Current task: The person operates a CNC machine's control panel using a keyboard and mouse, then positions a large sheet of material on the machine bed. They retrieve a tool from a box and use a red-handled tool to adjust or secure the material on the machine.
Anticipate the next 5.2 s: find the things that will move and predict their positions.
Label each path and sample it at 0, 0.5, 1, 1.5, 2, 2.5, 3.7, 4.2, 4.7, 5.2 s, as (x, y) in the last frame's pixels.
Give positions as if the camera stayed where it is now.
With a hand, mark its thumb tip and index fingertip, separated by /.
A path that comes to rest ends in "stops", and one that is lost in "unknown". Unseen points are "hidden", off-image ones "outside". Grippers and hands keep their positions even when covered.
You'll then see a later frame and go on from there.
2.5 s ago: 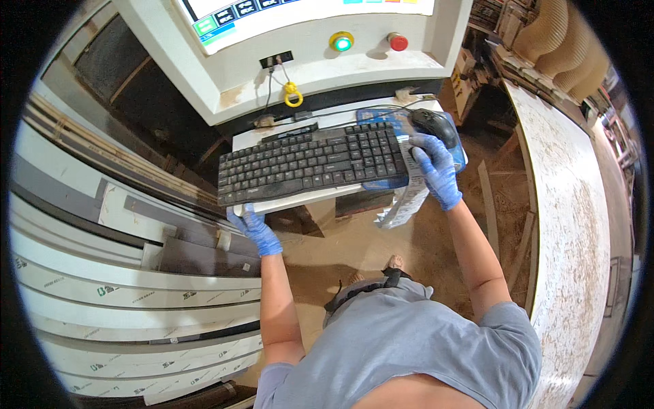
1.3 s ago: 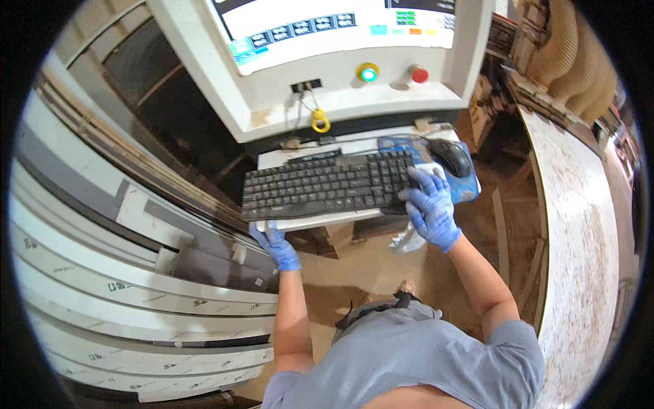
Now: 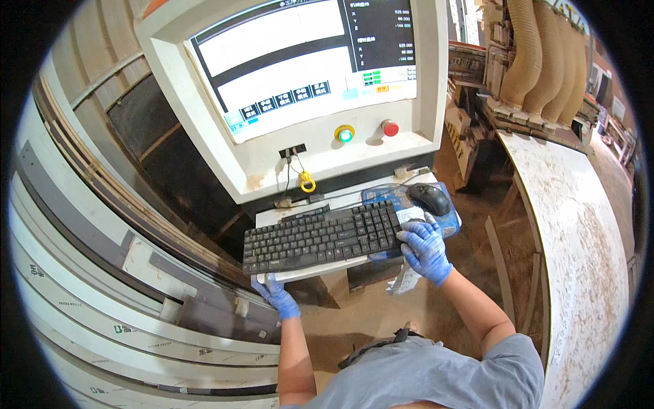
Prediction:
right hand: (406, 247)/(401, 236) (410, 240)/(406, 228) (418, 235)/(416, 223) (428, 209)/(428, 192) stops

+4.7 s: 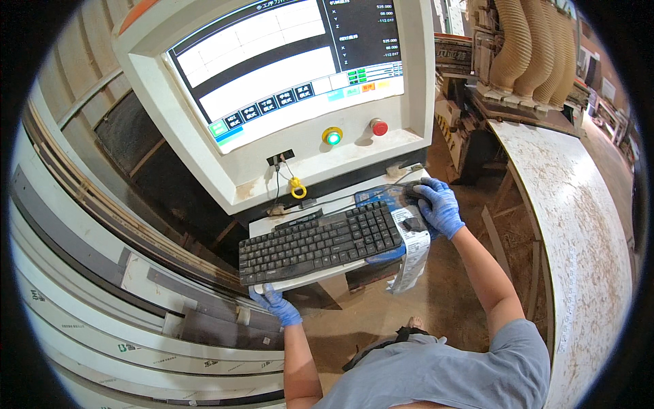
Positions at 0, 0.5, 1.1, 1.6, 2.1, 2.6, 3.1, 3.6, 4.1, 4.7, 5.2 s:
black computer mouse: (417, 191) (416, 190) (417, 190) (416, 192) (415, 192) (415, 192) (414, 192) (415, 192) (414, 192) (418, 190) (432, 191)
left hand: (266, 284)/(251, 279) (267, 284)/(252, 279) (261, 285)/(247, 280) (263, 284)/(250, 277) (259, 285)/(247, 277) (258, 285)/(247, 278) (257, 285)/(248, 276) (258, 284)/(247, 275) (260, 284)/(246, 276) (256, 287)/(247, 278) (389, 320)/(386, 317)
right hand: (424, 201)/(418, 190) (424, 201)/(419, 189) (420, 202)/(415, 190) (422, 203)/(417, 191) (420, 203)/(415, 191) (419, 203)/(415, 191) (419, 203)/(415, 191) (420, 203)/(416, 191) (420, 204)/(415, 192) (422, 203)/(419, 189) (500, 232)/(502, 224)

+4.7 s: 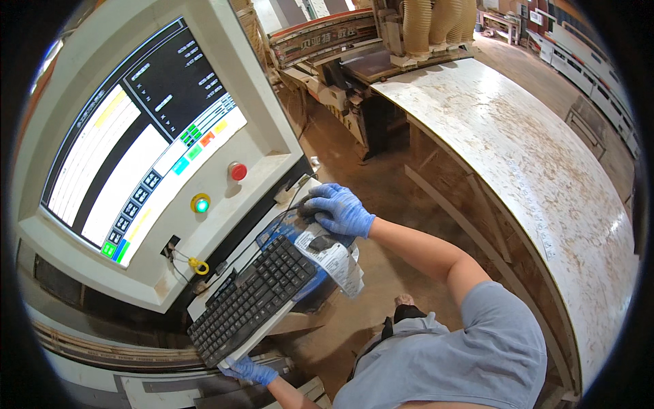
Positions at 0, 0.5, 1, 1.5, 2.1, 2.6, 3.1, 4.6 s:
black computer mouse: (311, 206) (325, 201) (325, 201) hidden hidden hidden hidden hidden
left hand: (224, 361)/(215, 356) (366, 320)/(362, 318) (394, 247)/(389, 250) (358, 197)/(355, 200) (365, 137)/(361, 138) (372, 86)/(371, 79) (376, 86)/(380, 79) (376, 86)/(381, 80)
right hand: (322, 216)/(312, 204) (423, 195)/(421, 186) (457, 220)/(456, 217) (417, 155)/(417, 152) (408, 114)/(408, 112) (409, 115)/(410, 115) (414, 117)/(416, 118) (415, 118)/(416, 118)

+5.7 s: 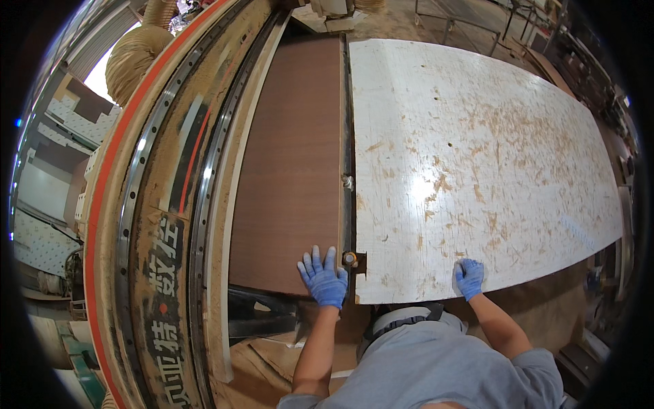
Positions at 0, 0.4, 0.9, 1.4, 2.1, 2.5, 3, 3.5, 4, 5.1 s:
left hand: (340, 268)/(332, 249) (346, 266)/(335, 246) (356, 230)/(342, 211) (360, 185)/(353, 170) (354, 154)/(352, 142) (355, 158)/(347, 144) (356, 178)/(343, 164) (357, 193)/(344, 179) (357, 197)/(352, 183) (362, 204)/(346, 188)
right hand: (457, 267)/(459, 266) (458, 264)/(459, 263) (460, 264)/(463, 264) (464, 266)/(466, 267) (463, 265)/(465, 266) (462, 263)/(464, 264) (460, 261)/(464, 262) (460, 258)/(462, 258) (459, 258)/(461, 258) (456, 254)/(459, 253)

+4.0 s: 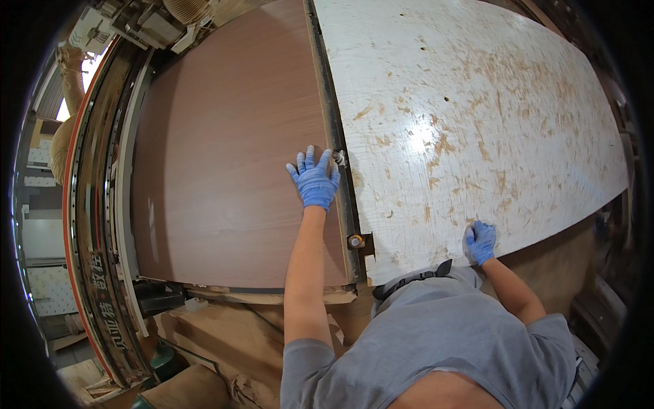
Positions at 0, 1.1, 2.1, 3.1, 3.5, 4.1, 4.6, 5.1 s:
left hand: (335, 168)/(326, 151) (343, 176)/(320, 159) (346, 171)/(323, 152) (345, 163)/(337, 156) (346, 180)/(334, 169) (352, 230)/(333, 214) (353, 231)/(335, 214) (376, 227)/(355, 211)
right hand: (469, 230)/(471, 230) (465, 226)/(468, 225) (463, 222)/(466, 221) (464, 224)/(467, 224) (465, 224)/(467, 223) (465, 219)/(469, 220) (464, 216)/(468, 216) (466, 227)/(466, 223)

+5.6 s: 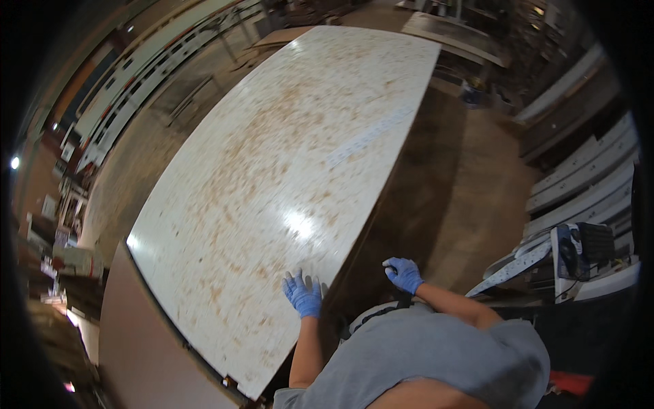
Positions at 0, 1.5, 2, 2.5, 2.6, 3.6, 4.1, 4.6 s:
left hand: (316, 280)/(299, 270) (464, 155)/(459, 158) (489, 170)/(488, 175) (478, 211)/(477, 217) (474, 224)/(473, 230) (511, 308)/(507, 312) (508, 295)/(505, 297) (489, 267)/(486, 271)
right hand: (386, 270)/(384, 266) (494, 167)/(494, 172) (511, 204)/(507, 212) (604, 240)/(613, 268) unknown

